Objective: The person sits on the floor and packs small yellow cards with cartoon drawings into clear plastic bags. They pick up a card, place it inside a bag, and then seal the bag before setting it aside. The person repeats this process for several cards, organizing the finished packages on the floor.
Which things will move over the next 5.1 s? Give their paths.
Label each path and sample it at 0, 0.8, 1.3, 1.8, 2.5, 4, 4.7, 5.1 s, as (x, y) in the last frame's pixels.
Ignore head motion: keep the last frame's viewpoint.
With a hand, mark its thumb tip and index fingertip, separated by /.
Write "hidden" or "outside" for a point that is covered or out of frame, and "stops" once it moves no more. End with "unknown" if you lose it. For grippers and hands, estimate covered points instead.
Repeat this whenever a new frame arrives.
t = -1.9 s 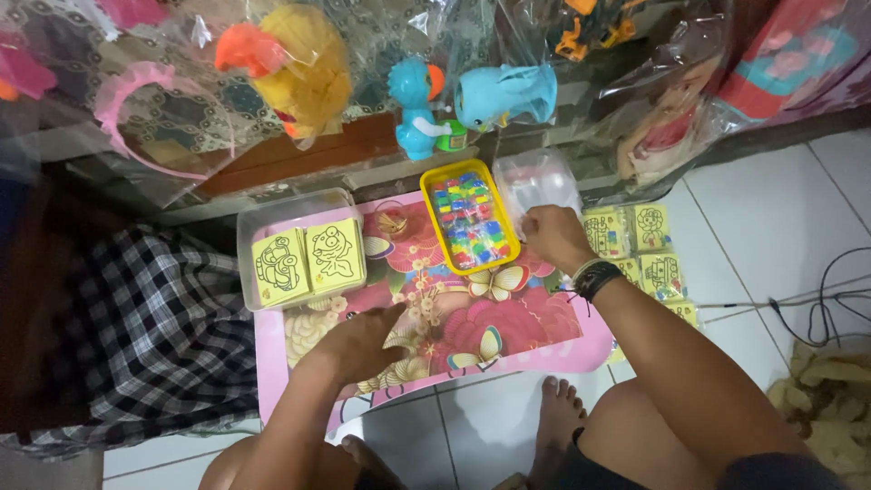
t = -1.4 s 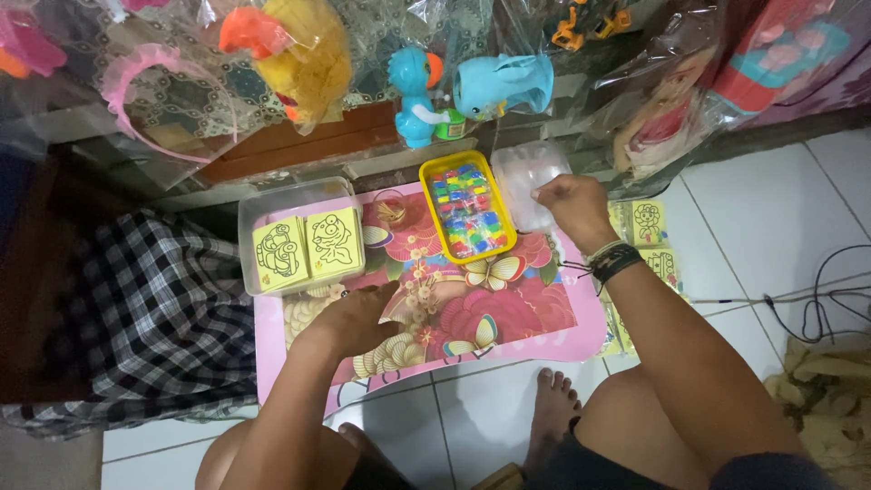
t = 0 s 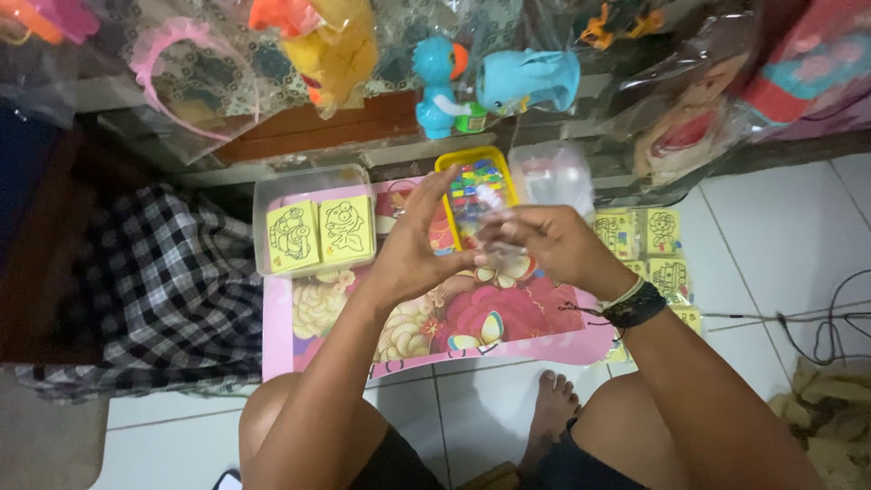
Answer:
clear plastic bag: (487, 225) (435, 271) (391, 291) (314, 291) (310, 292) (411, 286) (405, 280) (410, 279)
yellow fish drawing card: (346, 229) (346, 229) (346, 229) (346, 229) (348, 215) (440, 208) (413, 220) (414, 228)
left hand: (484, 266)/(461, 168) (439, 273)/(440, 252) (388, 294)/(394, 283) (307, 290)/(310, 282) (298, 268)/(298, 260) (407, 262)/(410, 247) (412, 259)/(411, 248) (414, 256)/(412, 244)
right hand: (494, 227)/(475, 227) (455, 242)/(452, 236) (415, 249)/(410, 240) (353, 246)/(353, 199) (362, 199)/(363, 191) (477, 186)/(475, 197) (439, 199)/(424, 168) (445, 198)/(444, 192)

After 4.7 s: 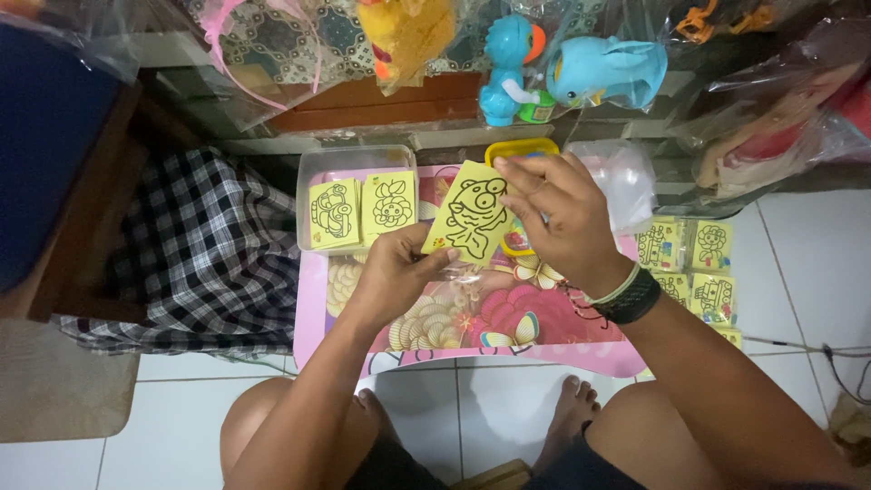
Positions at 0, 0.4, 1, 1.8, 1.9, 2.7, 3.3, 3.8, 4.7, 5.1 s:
clear plastic bag: (452, 272) (457, 272) (444, 275) (391, 255) (392, 258) (449, 257) (449, 263) (454, 257) (451, 265) (459, 273)
yellow fish drawing card: (472, 212) (472, 220) (473, 230) (462, 240) (461, 236) (496, 188) (479, 222) (464, 236) (450, 274) (455, 284)
yellow fish drawing card: hidden (489, 182) (509, 188) (449, 275) (447, 285) stops
left hand: (462, 251)/(461, 240) (464, 248)/(462, 236) (450, 254)/(449, 244) (377, 254)/(380, 240) (389, 247)/(389, 235) (443, 247)/(445, 231) (451, 253)/(454, 230) (448, 253)/(450, 248) (456, 274)/(459, 230) (456, 285)/(459, 262)
right hand: (502, 193)/(493, 159) (508, 192)/(509, 186) (504, 211)/(509, 193) (476, 239)/(480, 230) (478, 243)/(477, 234) (523, 174)/(525, 179) (511, 207)/(511, 208) (493, 216)/(494, 203) (477, 240)/(477, 234) (488, 226)/(473, 222)

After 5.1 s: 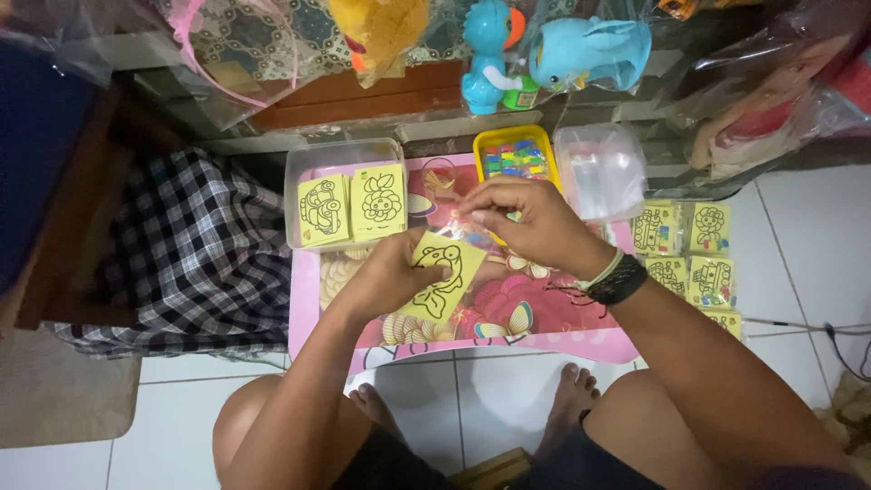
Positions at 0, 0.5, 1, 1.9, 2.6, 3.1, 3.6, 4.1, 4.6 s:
clear plastic bag: (446, 265) (443, 259) (418, 239) (408, 226) (435, 245) (439, 245) (439, 243) (392, 212) (367, 193)
yellow fish drawing card: (444, 276) (441, 271) (413, 255) (406, 243) (433, 257) (436, 256) (436, 255) (394, 227) (368, 210)
strip of colored sand packets: hidden hidden hidden (532, 130) (475, 194) (453, 229) (456, 244) (404, 230) (380, 217)
left hand: (444, 277)/(448, 254) (447, 274)/(447, 257) (420, 254)/(415, 242) (415, 242)/(406, 230) (436, 264)/(432, 252) (451, 259)/(449, 240) (451, 256)/(447, 241) (409, 232)/(403, 217) (374, 208)/(372, 196)
right hand: (473, 217)/(457, 213) (486, 204)/(481, 191) (511, 179)/(505, 171) (541, 136)/(541, 121) (480, 190)/(478, 178) (464, 204)/(463, 205) (459, 220)/(461, 214) (480, 168)/(491, 169) (449, 172)/(446, 170)

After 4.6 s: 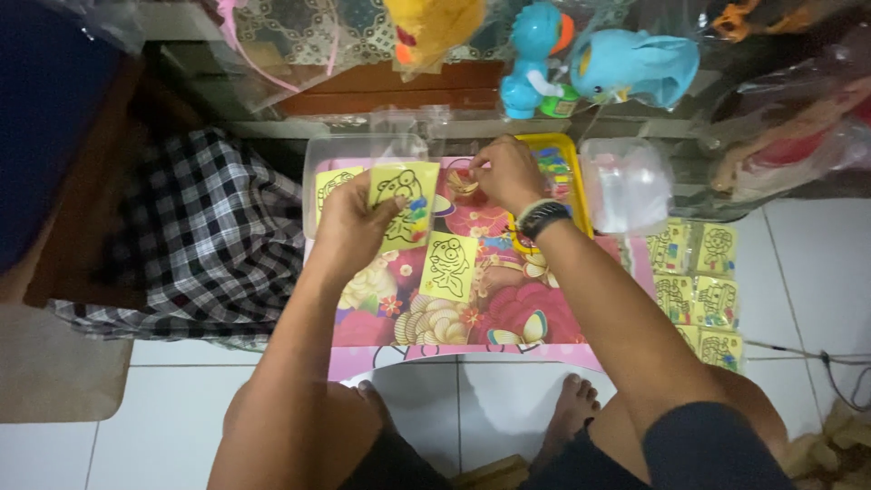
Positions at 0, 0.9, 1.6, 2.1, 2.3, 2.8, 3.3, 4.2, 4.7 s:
clear plastic bag: (404, 188) (406, 186) (476, 235) (480, 234) (478, 233) (484, 235) (485, 239) (473, 235) (475, 234)
yellow fish drawing card: (403, 206) (407, 204) (474, 247) (477, 248) (473, 246) (482, 249) (484, 252) (472, 245) (475, 238)
strip of colored sand packets: (415, 214) (420, 216) (486, 258) (489, 257) (486, 256) (500, 260) (502, 263) (490, 257) (493, 252)
small wooden stick: hidden (492, 148) (519, 186) (508, 210) (502, 217) hidden hidden hidden hidden
left hand: (409, 204)/(408, 192) (409, 204)/(412, 197) (469, 249)/(473, 241) (480, 244)/(484, 235) (473, 244)/(479, 235) (490, 240)/(495, 222) (455, 216)/(465, 208) (438, 202)/(437, 167) (461, 211)/(472, 188)
right hand: (477, 173)/(474, 170) (494, 146)/(488, 139) (536, 170)/(537, 164) (514, 204)/(515, 200) (508, 208)/(510, 210) (512, 211)/(514, 213) (506, 211)/(505, 181) (512, 191)/(508, 204) (519, 189)/(518, 166)

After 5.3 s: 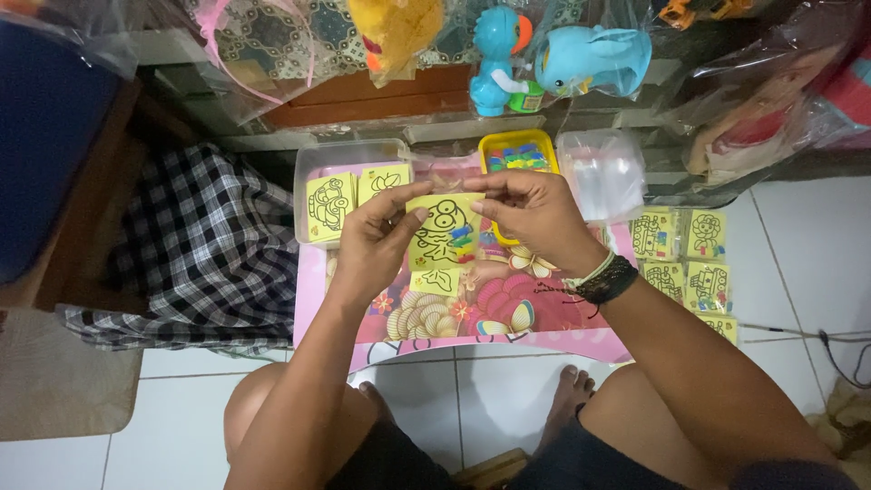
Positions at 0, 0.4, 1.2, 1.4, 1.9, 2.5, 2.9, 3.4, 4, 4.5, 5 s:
clear plastic bag: (445, 227) (447, 232) (452, 233) (450, 227) (451, 216) (498, 214) (588, 201) (702, 213) (614, 229) (603, 235) (608, 230)
yellow fish drawing card: (445, 230) (447, 232) (452, 233) (450, 227) (451, 216) (498, 214) (588, 201) (702, 213) (614, 229) (603, 235) (608, 230)
strip of colored sand packets: (463, 241) (465, 240) (473, 243) (472, 238) (474, 226) (521, 223) (606, 216) (712, 231) hidden hidden hidden
left hand: (427, 212)/(433, 181) (425, 216)/(428, 197) (424, 207)/(418, 214) (418, 205)/(417, 211) (425, 209)/(421, 209) (463, 216)/(457, 206) (498, 207)/(497, 196) (482, 192)/(483, 187) (455, 189)/(454, 190) (409, 196)/(401, 195) (428, 190)/(426, 188)
right hand: (472, 209)/(467, 183) (475, 206)/(471, 195) (483, 192)/(481, 191) (477, 207)/(480, 201) (482, 200)/(488, 199) (525, 193)/(528, 191) (618, 185)/(618, 185) (727, 210)/(727, 217) (629, 224)/(629, 228) (620, 230)/(618, 236) (627, 229)/(629, 244)

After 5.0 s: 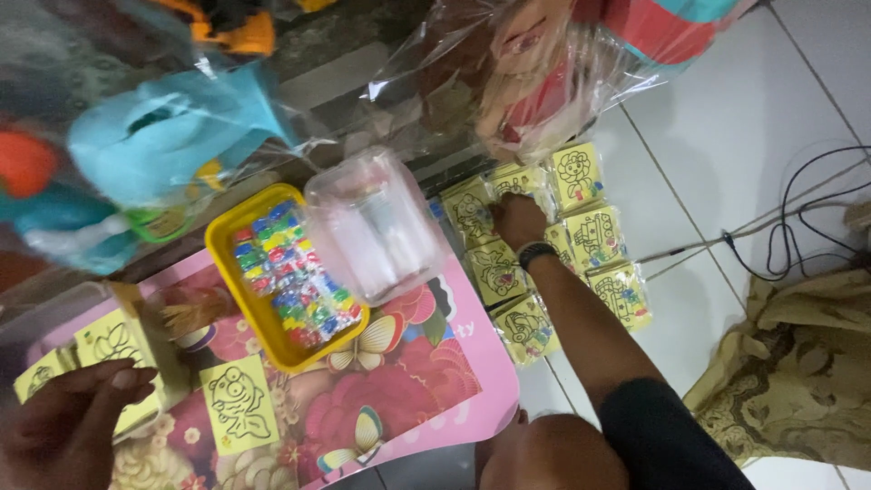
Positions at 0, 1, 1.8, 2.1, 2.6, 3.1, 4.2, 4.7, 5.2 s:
clear plastic bag: (470, 214) (381, 394) stops
yellow fish drawing card: (470, 214) (381, 394) stops
clear plastic bag: hidden hidden hidden hidden (378, 232) (368, 228) (207, 459) (121, 442) (140, 459)
left hand: (133, 371)/(131, 366) (75, 473)/(77, 456) (53, 477)/(60, 455) (92, 467)/(95, 446) (108, 469)/(108, 448) outside/(88, 473) (214, 459)/(218, 428) (158, 447)/(146, 425) (155, 479)/(126, 426)
right hand: (490, 204)/(500, 219) (259, 399)/(240, 351) (302, 250)/(334, 233) (368, 249)/(379, 244) (375, 233)/(374, 234) (369, 228)/(369, 221) (158, 442)/(156, 440) (133, 484)/(109, 444) (150, 470)/(141, 472)

